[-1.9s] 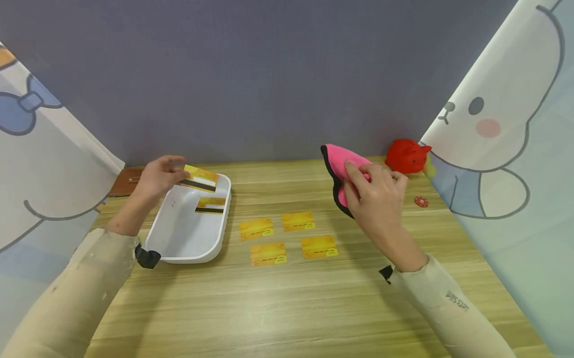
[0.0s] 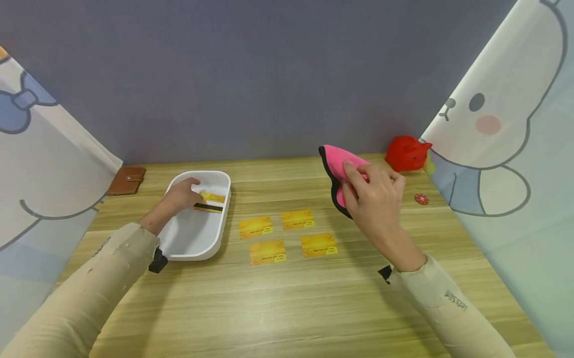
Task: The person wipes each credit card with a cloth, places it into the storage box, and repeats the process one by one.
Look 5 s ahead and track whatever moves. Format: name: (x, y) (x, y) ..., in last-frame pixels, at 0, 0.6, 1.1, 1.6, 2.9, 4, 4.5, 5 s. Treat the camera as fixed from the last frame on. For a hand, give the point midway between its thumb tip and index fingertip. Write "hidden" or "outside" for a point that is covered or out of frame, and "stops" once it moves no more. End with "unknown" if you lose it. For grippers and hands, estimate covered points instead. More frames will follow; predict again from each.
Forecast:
pink cloth with black trim: (341, 172) (340, 174) (340, 177) (340, 177) (337, 176) (328, 171) (310, 174) (334, 163)
yellow credit card: (256, 227) (256, 227) (262, 227) (264, 226) (263, 221) (293, 191) (294, 184) (295, 178)
left hand: (193, 191) (228, 188) (253, 229) (252, 231) (253, 219) (277, 185) (292, 175) (278, 172)
right hand: (346, 171) (347, 172) (347, 176) (346, 176) (344, 176) (334, 172) (309, 184) (338, 166)

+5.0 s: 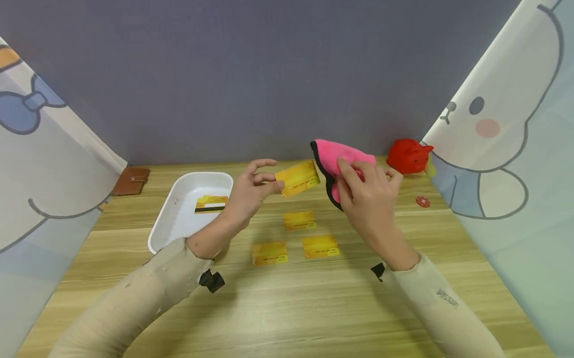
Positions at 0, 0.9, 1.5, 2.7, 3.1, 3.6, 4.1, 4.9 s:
pink cloth with black trim: (335, 164) (337, 167) (340, 167) (343, 165) (341, 164) (328, 171) (314, 178) (320, 176)
yellow credit card: (297, 178) (297, 180) (303, 179) (294, 194) (294, 188) (299, 184) (297, 183) (295, 182)
left hand: (281, 173) (282, 176) (285, 180) (281, 177) (281, 180) (285, 178) (292, 176) (281, 170)
right hand: (339, 167) (342, 169) (347, 168) (351, 166) (349, 165) (334, 175) (312, 186) (325, 179)

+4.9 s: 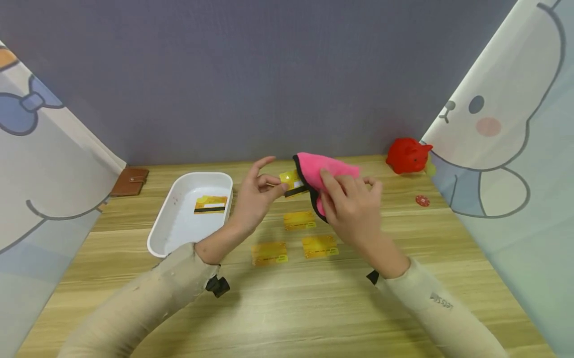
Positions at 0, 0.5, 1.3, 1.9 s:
pink cloth with black trim: (319, 176) (310, 177) (329, 166) (343, 170)
yellow credit card: (294, 182) (292, 182) (288, 182) (205, 171)
left hand: (280, 170) (289, 172) (265, 174) (182, 162)
right hand: (324, 179) (307, 186) (337, 165) (357, 166)

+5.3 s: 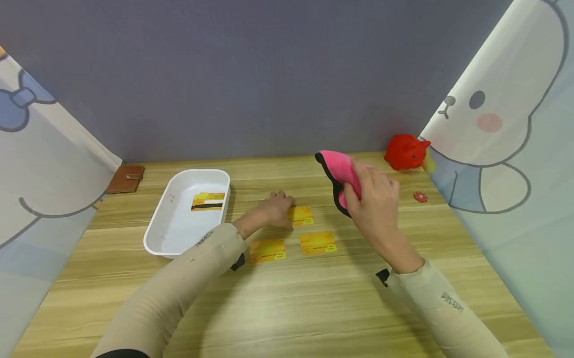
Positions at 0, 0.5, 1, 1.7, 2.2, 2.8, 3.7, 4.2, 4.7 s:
pink cloth with black trim: (341, 175) (342, 175) (341, 172) (316, 174) (332, 168) (310, 173) (339, 165) stops
yellow credit card: (300, 216) (301, 214) (308, 193) (304, 197) (300, 183) (298, 195) (291, 173) (287, 176) (280, 179)
left hand: (294, 219) (294, 212) (294, 182) (300, 172) (280, 169) (289, 168) (273, 171) (275, 177) (267, 163)
right hand: (353, 170) (355, 170) (353, 169) (321, 180) (343, 167) (313, 178) (353, 162) stops

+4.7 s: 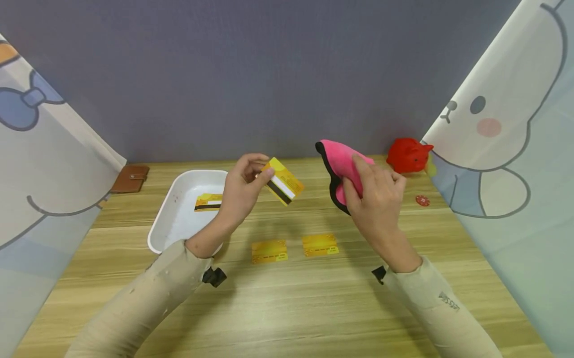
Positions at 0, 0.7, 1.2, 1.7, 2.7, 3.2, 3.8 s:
pink cloth with black trim: (341, 167) (338, 163) (317, 169) (320, 167) (312, 173) (330, 165) (348, 170)
yellow credit card: (283, 181) (300, 172) (296, 179) (300, 184) (300, 181) (299, 180) (215, 172)
left hand: (270, 165) (285, 167) (293, 170) (295, 170) (290, 169) (283, 172) (199, 168)
right hand: (354, 165) (352, 162) (327, 172) (322, 171) (310, 180) (339, 162) (360, 166)

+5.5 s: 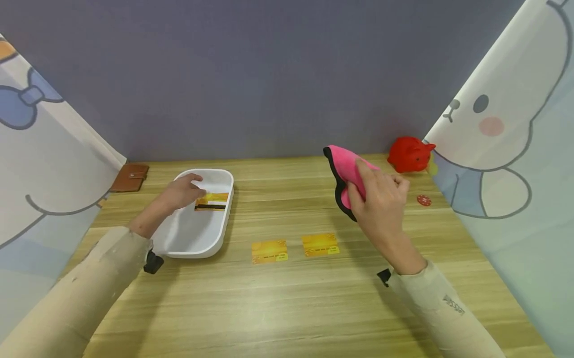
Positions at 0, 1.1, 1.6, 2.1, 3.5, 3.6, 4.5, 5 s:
pink cloth with black trim: (346, 173) (340, 177) (338, 177) (338, 179) (327, 174) (322, 175) (333, 165) (315, 169)
yellow credit card: (270, 251) (272, 251) (272, 250) (272, 250) (293, 187) (295, 186) (298, 180) (289, 177)
left hand: (199, 185) (263, 254) (263, 259) (265, 257) (278, 181) (281, 180) (283, 175) (281, 167)
right hand: (357, 169) (352, 172) (349, 174) (350, 174) (342, 173) (334, 176) (344, 163) (327, 175)

